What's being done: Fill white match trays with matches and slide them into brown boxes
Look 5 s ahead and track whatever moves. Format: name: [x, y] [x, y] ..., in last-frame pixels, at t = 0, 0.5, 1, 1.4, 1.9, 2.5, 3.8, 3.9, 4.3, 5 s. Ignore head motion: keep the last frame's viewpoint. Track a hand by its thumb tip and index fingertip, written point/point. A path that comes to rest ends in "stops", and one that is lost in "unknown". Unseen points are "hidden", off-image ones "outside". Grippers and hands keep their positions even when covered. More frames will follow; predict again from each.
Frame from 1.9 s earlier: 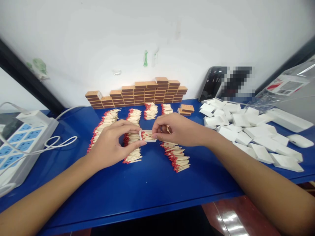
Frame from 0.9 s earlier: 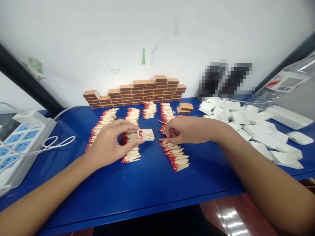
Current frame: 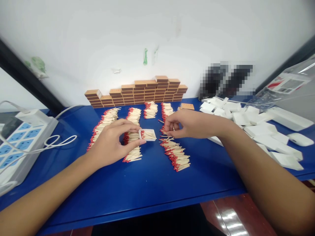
white match tray: [148, 135] [150, 137] [149, 136] [149, 135] [148, 133] [148, 134] [151, 144] [150, 144] [150, 143] [149, 142]
pinch of red-tipped matches: [165, 132] [151, 135] [150, 135] [151, 134] [150, 133] [149, 133] [150, 142] [150, 142] [150, 141] hidden
left hand: [144, 141]/[142, 130] [146, 143]/[145, 132] [145, 143]/[144, 131] [145, 141]/[143, 132] [144, 140]/[141, 131] [145, 140]/[141, 132] [148, 152]/[145, 142] [148, 152]/[145, 142] [148, 151]/[145, 142] [147, 149]/[144, 140]
right hand: [169, 136]/[171, 135] [153, 135]/[153, 136] [149, 134]/[147, 136] [150, 129]/[149, 131] [156, 134]/[159, 135] [152, 135]/[156, 137] [153, 143]/[156, 146] [152, 143]/[156, 145] [154, 142]/[155, 144] [172, 135]/[173, 135]

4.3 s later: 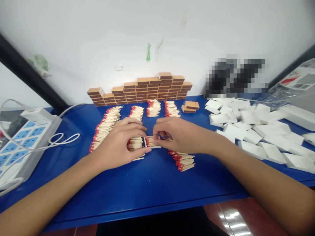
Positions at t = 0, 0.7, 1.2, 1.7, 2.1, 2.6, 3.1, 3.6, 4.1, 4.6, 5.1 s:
pinch of red-tipped matches: hidden hidden hidden [170, 135] [170, 136] [155, 138] [153, 140] hidden hidden hidden hidden
right hand: [157, 141]/[159, 143] [175, 134]/[177, 134] [180, 139]/[181, 141] [179, 138]/[182, 138] [178, 141]/[185, 139] [164, 142]/[164, 142] [159, 141]/[159, 142] [177, 141]/[177, 138] [177, 142]/[183, 142] unknown

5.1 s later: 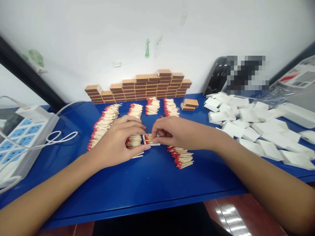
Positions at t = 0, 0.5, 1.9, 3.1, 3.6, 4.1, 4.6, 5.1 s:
pinch of red-tipped matches: hidden hidden [170, 137] [154, 138] stops
right hand: [157, 141]/[158, 142] [151, 142]/[153, 143] [179, 139]/[183, 140] [164, 141]/[165, 142] [159, 140]/[162, 140] [158, 137]/[159, 138] [157, 139]/[161, 141] [161, 139]/[164, 142]

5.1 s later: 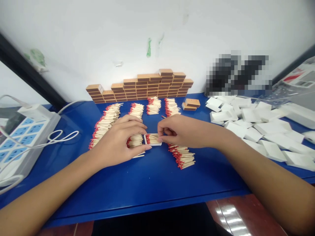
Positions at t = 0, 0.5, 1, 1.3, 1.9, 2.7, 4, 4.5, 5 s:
white match tray: [153, 140] [153, 140] [153, 140] [151, 133] [149, 126] [149, 127] [146, 125] [145, 125] [137, 114]
left hand: [151, 147]/[149, 137] [151, 148]/[149, 136] [150, 147]/[148, 137] [147, 141]/[146, 130] [144, 135]/[142, 123] [144, 135]/[142, 123] [141, 132]/[139, 121] [142, 134]/[139, 121] [134, 121]/[130, 115]
right hand: [162, 139]/[166, 141] [162, 138]/[163, 141] [186, 102]/[187, 97] [191, 108]/[192, 102] [193, 105]/[194, 100] [156, 121]/[158, 123] [141, 96]/[142, 95] [114, 84]/[116, 84] [128, 74]/[132, 67]

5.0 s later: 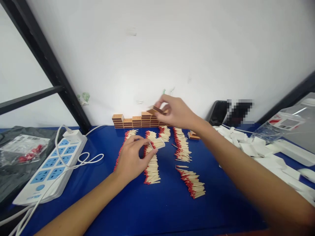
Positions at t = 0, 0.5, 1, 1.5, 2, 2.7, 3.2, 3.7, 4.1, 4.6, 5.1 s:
white match tray: [157, 144] [159, 143] [160, 144] [159, 157] [166, 149] hidden hidden hidden hidden hidden hidden
brown matchbox sleeve: [158, 110] [177, 142] [177, 143] [168, 155] [178, 149] [200, 130] stops
white match tray: hidden hidden hidden hidden hidden hidden hidden [239, 151] [239, 151] [176, 159] [170, 154]
left hand: [155, 150]/[151, 144] [156, 150]/[152, 143] [157, 151]/[154, 143] [163, 166]/[157, 149] [163, 165]/[157, 150] [156, 152]/[156, 145] [156, 152]/[156, 147] [158, 154]/[159, 149] [158, 154]/[159, 149] [166, 166]/[168, 149] [160, 156]/[163, 145]
right hand: [154, 116]/[156, 111] [172, 149]/[178, 142] [172, 149]/[179, 144] [167, 165]/[173, 159] [174, 156]/[175, 145] [193, 136]/[193, 128] [195, 140]/[194, 132] unknown

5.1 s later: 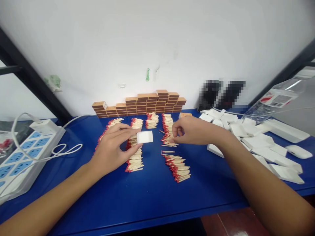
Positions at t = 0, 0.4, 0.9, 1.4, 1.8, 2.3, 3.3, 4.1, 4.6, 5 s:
white match tray: [145, 137] [146, 139] [147, 141] [146, 141] [147, 141] [147, 141] [148, 142] [149, 146] [151, 147] [150, 144]
red-tipped match: hidden hidden hidden hidden hidden hidden [167, 143] [153, 145] [151, 151] [150, 148]
left hand: [141, 143]/[143, 131] [142, 145]/[144, 134] [143, 148]/[145, 135] [143, 147]/[145, 135] [143, 148]/[144, 136] [143, 148]/[145, 136] [143, 147]/[145, 136] [147, 152]/[149, 140] [147, 154]/[149, 141] [144, 149]/[145, 138]
right hand: [173, 141]/[178, 140] [176, 148]/[178, 150] [177, 147]/[179, 149] [173, 148]/[175, 151] [176, 149]/[178, 152] [175, 151]/[177, 152] [177, 149]/[180, 151] [159, 149]/[160, 150] [159, 144]/[160, 148] [174, 146]/[175, 148]

